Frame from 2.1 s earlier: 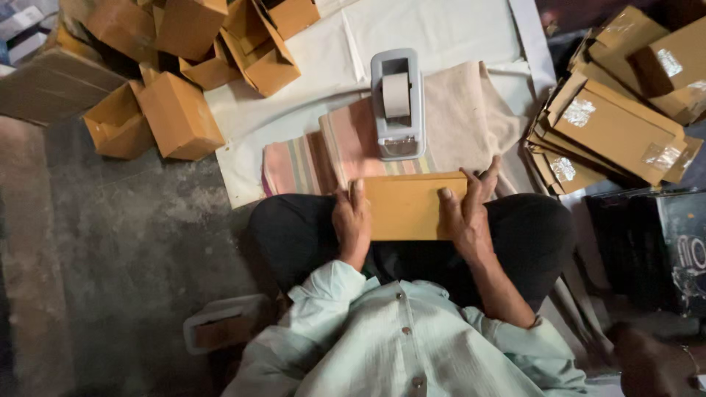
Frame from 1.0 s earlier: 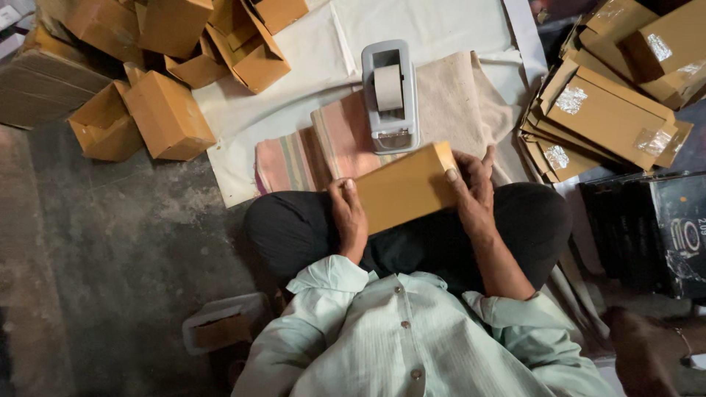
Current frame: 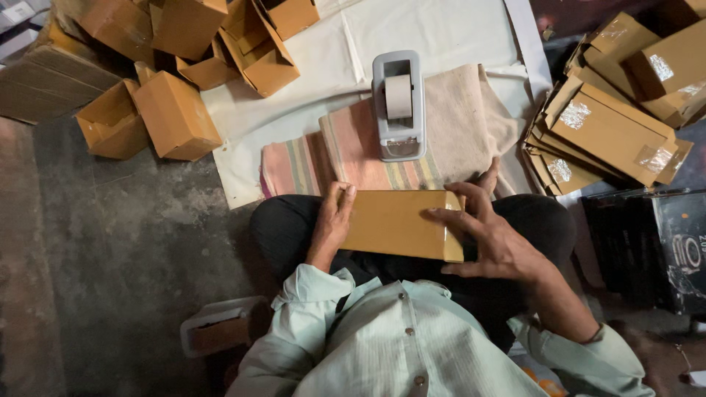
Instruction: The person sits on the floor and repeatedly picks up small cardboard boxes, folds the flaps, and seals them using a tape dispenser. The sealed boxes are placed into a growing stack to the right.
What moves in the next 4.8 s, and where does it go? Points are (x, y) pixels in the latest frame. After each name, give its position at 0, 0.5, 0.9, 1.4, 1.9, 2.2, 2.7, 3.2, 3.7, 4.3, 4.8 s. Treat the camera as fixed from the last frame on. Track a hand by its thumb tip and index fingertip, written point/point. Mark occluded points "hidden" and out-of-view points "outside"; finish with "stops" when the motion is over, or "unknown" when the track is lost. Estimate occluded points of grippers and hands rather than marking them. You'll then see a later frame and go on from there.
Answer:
small brown taped cardboard box: (402, 224) (412, 225) (418, 211) (430, 214) (424, 209) (419, 208) (409, 201) (407, 196) (407, 195) (404, 208) (402, 203)
left hand: (352, 188)/(352, 188) (362, 186)/(363, 189) (354, 183)/(354, 185) (369, 195)/(377, 204) (365, 195)/(361, 187) (366, 195)/(359, 185) (365, 188)/(356, 180) (396, 185)/(362, 174) (379, 175)/(362, 173) (454, 228)/(438, 163) (452, 231)/(439, 168)
right hand: (445, 275)/(430, 216) (465, 283)/(451, 217) (459, 257)/(465, 199) (480, 255)/(483, 208) (470, 198)/(486, 170) (472, 190)/(478, 177) (455, 178)/(472, 171) (449, 163)/(451, 154) (441, 174)/(444, 161) (447, 175)/(440, 169) (435, 178)/(438, 162)

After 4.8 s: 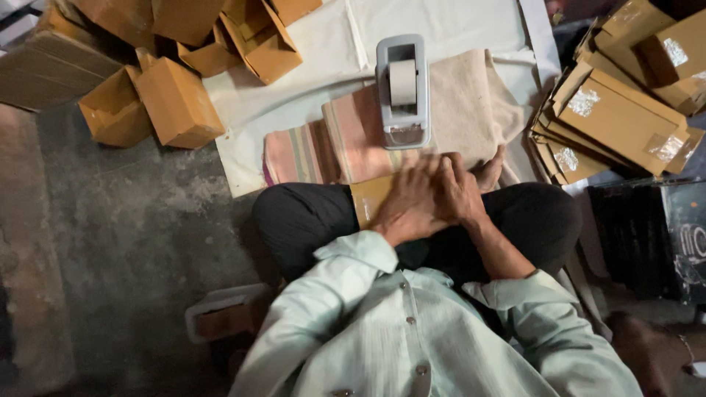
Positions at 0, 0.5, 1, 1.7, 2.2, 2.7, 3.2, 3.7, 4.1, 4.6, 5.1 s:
small brown taped cardboard box: (405, 198) (433, 163) (442, 145) (434, 156) (420, 161) (413, 164) (411, 152) (397, 154) outside hidden hidden
left hand: (454, 226)/(441, 163) (433, 193)/(412, 133) (444, 174)/(407, 117) (440, 191)/(403, 128) (442, 178)/(397, 134) (386, 140)/(358, 133) (370, 149)/(369, 153) (342, 162)/(352, 163) (384, 186)/(391, 189) (428, 209)/(410, 199) (433, 205)/(417, 194)
right hand: (438, 174)/(440, 158) (471, 134)/(471, 129) (484, 138)/(481, 108) (445, 161)/(452, 121) (428, 167)/(444, 128) (450, 145)/(452, 122) (453, 141)/(480, 105) (454, 168)/(454, 138) (666, 58)/(660, 47) (464, 160)/(464, 152) (460, 153)/(460, 148)

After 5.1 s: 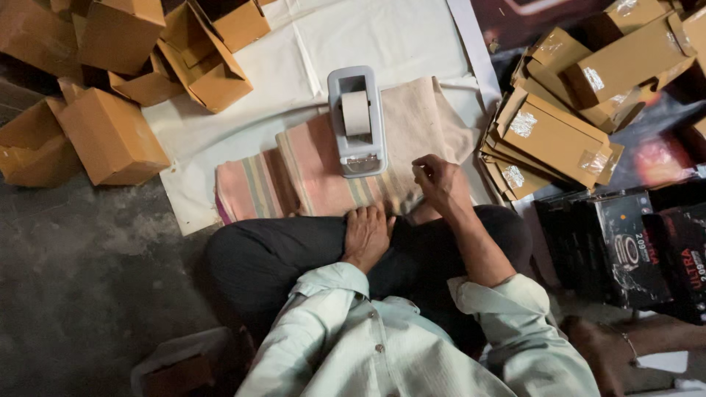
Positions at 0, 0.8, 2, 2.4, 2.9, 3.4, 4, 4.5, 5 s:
flat brown cardboard box with end flap: (567, 76) (567, 76) (566, 64) outside (412, 199) (354, 238) (352, 248) (348, 259) (355, 252)
left hand: (394, 219)/(378, 209) (395, 215)/(386, 218) (387, 215)/(377, 218) (393, 212)/(382, 217) (370, 185)/(387, 177) (369, 206)/(353, 185) (350, 221)/(344, 207) (343, 214)/(336, 200) (374, 206)/(352, 194)
right hand: (416, 169)/(415, 163) (449, 147)/(449, 149) (545, 51)/(565, 34) (636, 29)/(654, 7) (504, 130)/(500, 110) (393, 191)/(397, 164) (383, 213)/(386, 204) (394, 205)/(386, 203) (384, 203)/(389, 191)

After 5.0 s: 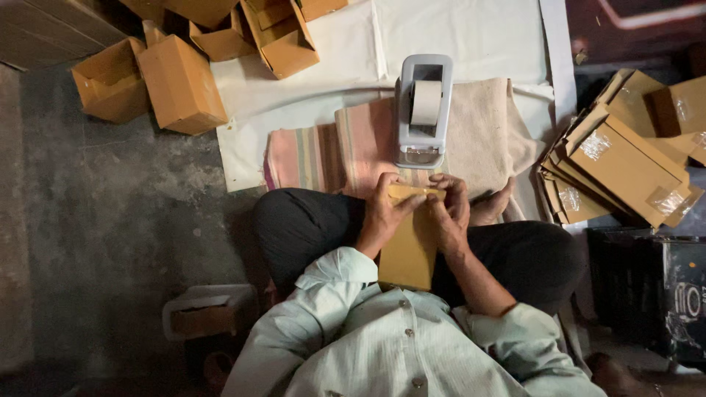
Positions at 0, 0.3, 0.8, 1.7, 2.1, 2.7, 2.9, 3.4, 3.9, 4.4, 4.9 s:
flat brown cardboard box with end flap: (410, 236) (417, 234) (417, 226) (418, 219) (418, 219) (417, 223) (423, 225) (421, 233) (418, 236) (419, 236) (416, 251)
left hand: (422, 196)/(401, 180) (420, 181)/(408, 168) (413, 174)/(409, 166) (412, 171)/(414, 165) (404, 166)/(410, 161) (417, 173)/(410, 162) (404, 163)/(410, 164) (390, 143)/(423, 160) (425, 156)/(433, 154) (427, 173)/(422, 178) (412, 209)/(424, 201)
right hand: (432, 195)/(440, 184) (441, 185)/(451, 168) (445, 145)/(453, 141) (433, 171)/(435, 173) (431, 175)/(459, 168) (425, 176)/(425, 174) (427, 180)/(427, 179) (425, 185)/(426, 182) (420, 189)/(419, 183) (419, 193)/(420, 198) (415, 245)/(425, 227)

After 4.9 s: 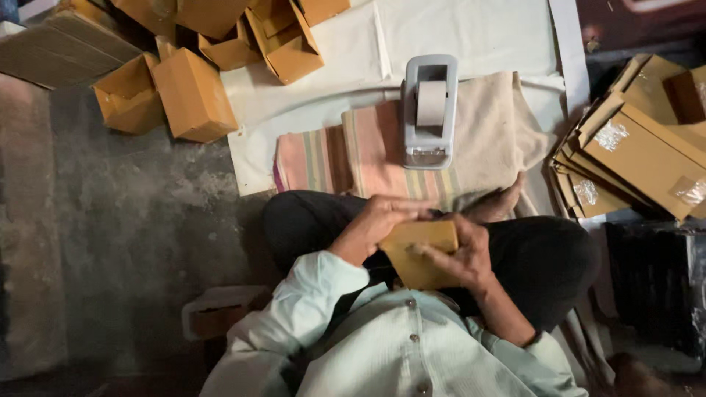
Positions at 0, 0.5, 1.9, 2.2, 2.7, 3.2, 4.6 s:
flat brown cardboard box with end flap: (422, 254) (427, 255) (427, 225) (428, 227) (417, 221) (406, 215) (409, 204)
left hand: (418, 213)/(430, 204) (434, 239)/(423, 224) (378, 208)/(372, 196) (381, 206)/(374, 194) (461, 262)/(453, 193) (464, 239)/(443, 186) (389, 205)/(365, 187)
right hand: (421, 247)/(431, 230) (420, 249)/(435, 232) (472, 216)/(484, 206) (477, 216)/(487, 209) (467, 200)/(472, 202) (464, 207)/(471, 191) (472, 191)/(475, 188)

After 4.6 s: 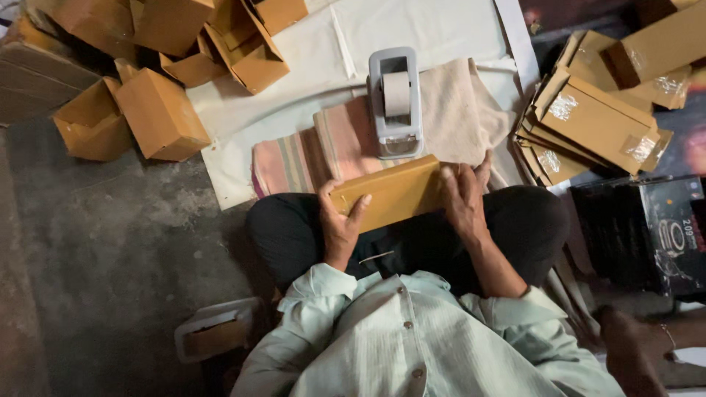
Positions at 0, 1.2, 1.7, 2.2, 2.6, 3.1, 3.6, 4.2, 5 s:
flat brown cardboard box with end flap: (388, 194) (390, 199) (389, 196) (393, 198) (388, 193) (394, 176) (392, 181) (408, 176) (391, 207)
left hand: (369, 198)/(342, 183) (365, 198)/(343, 181) (365, 197)/(340, 180) (370, 198)/(343, 181) (364, 192)/(342, 176) (358, 165)/(348, 154) (356, 166)/(344, 162) (384, 183)/(352, 148) (441, 223)/(423, 165)
right hand: (446, 174)/(449, 171) (421, 177)/(445, 165) (435, 170)/(446, 164) (444, 170)/(450, 167) (431, 169)/(437, 143) (451, 142)/(433, 138) (429, 155)/(426, 145) (465, 144)/(452, 146) (431, 173)/(429, 164)

